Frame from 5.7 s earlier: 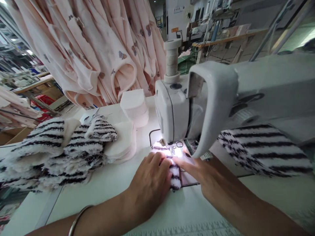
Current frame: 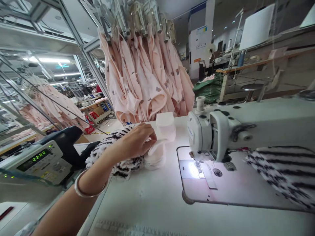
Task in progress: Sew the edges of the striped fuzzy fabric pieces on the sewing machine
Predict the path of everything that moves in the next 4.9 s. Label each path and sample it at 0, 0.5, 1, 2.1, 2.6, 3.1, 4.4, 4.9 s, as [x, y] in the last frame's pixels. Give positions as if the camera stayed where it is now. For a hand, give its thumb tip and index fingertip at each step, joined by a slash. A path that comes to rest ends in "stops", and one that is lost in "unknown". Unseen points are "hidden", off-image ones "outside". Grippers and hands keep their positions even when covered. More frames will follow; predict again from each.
striped fuzzy fabric piece: hidden [313, 167] [206, 202] [193, 206] [187, 196] [196, 194] [198, 187] [198, 185]
pale pink lining piece: [156, 151] [228, 213] hidden hidden hidden hidden hidden hidden
left hand: [155, 142]/[155, 144] [265, 227]/[269, 232] [207, 189]/[208, 185] [189, 178]/[185, 178] [186, 175]/[181, 175] [188, 186]/[198, 179] [187, 185]/[190, 189] [194, 191]/[200, 192]

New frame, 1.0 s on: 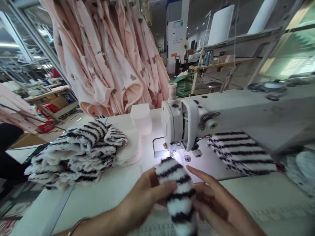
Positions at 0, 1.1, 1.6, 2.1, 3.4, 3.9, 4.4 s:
striped fuzzy fabric piece: [177, 193] [166, 197] [160, 189] [169, 185] [171, 177] [171, 176] [166, 169]
left hand: [178, 180]/[180, 176] [163, 171]/[159, 170] [160, 168]/[156, 168] [162, 179]/[171, 170] [161, 178]/[164, 181] [167, 183]/[173, 183] [167, 181]/[178, 183]

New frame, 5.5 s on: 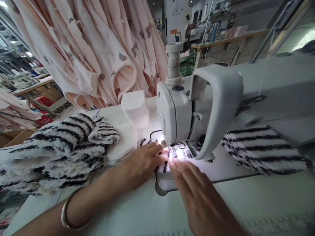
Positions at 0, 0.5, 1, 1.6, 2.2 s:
striped fuzzy fabric piece: [155, 156] [159, 163] [165, 169] [167, 164] [164, 162]
left hand: [161, 163]/[167, 166] [163, 167]/[166, 167] [163, 174]/[169, 171] [174, 184]/[176, 185] [173, 190]/[185, 186]
right hand: [191, 189]/[172, 167] [196, 182]/[174, 165] [196, 179]/[172, 164] [227, 205]/[193, 178] [203, 202]/[181, 180]

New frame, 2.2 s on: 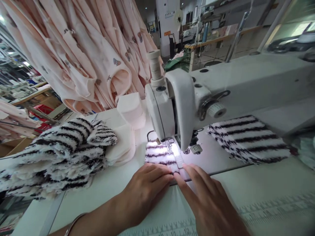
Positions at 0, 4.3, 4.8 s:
striped fuzzy fabric piece: [160, 159] [51, 142] [38, 141]
pale pink lining piece: hidden [105, 157] [116, 150]
left hand: [169, 185]/[179, 179] outside [113, 146]/[113, 152]

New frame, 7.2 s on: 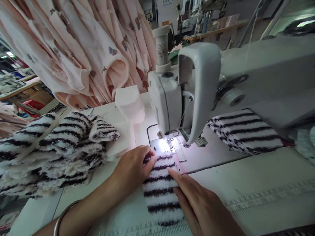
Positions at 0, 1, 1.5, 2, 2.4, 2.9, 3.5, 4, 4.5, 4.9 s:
striped fuzzy fabric piece: [161, 189] [165, 179] [167, 174] [169, 171] [167, 170] [170, 170] [166, 169] [163, 159] [158, 145] [155, 147]
left hand: [155, 157]/[152, 159] [162, 180]/[171, 166] [162, 166]/[172, 155] [160, 168]/[170, 160] [164, 178]/[169, 180] [167, 176]/[169, 180] [171, 194]/[179, 189] [165, 177]/[175, 171] [161, 157]/[166, 155] [159, 155]/[164, 155]
right hand: [181, 189]/[168, 170] [185, 184]/[168, 170] [187, 172]/[169, 157] [197, 169]/[174, 159] [199, 176]/[178, 173] [191, 165]/[180, 169] [191, 215]/[175, 192] [184, 190]/[170, 176] [189, 168]/[168, 157] [188, 161]/[174, 155]

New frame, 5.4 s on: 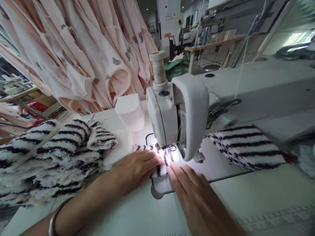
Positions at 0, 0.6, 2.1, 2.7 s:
striped fuzzy fabric piece: [154, 161] [155, 169] [159, 164] [150, 143]
left hand: [156, 168]/[164, 168] [154, 171]/[165, 169] [166, 192]/[175, 186] [158, 162]/[166, 156]
right hand: [189, 192]/[168, 172] [188, 190]/[167, 170] [202, 205]/[176, 182] [195, 178]/[172, 162]

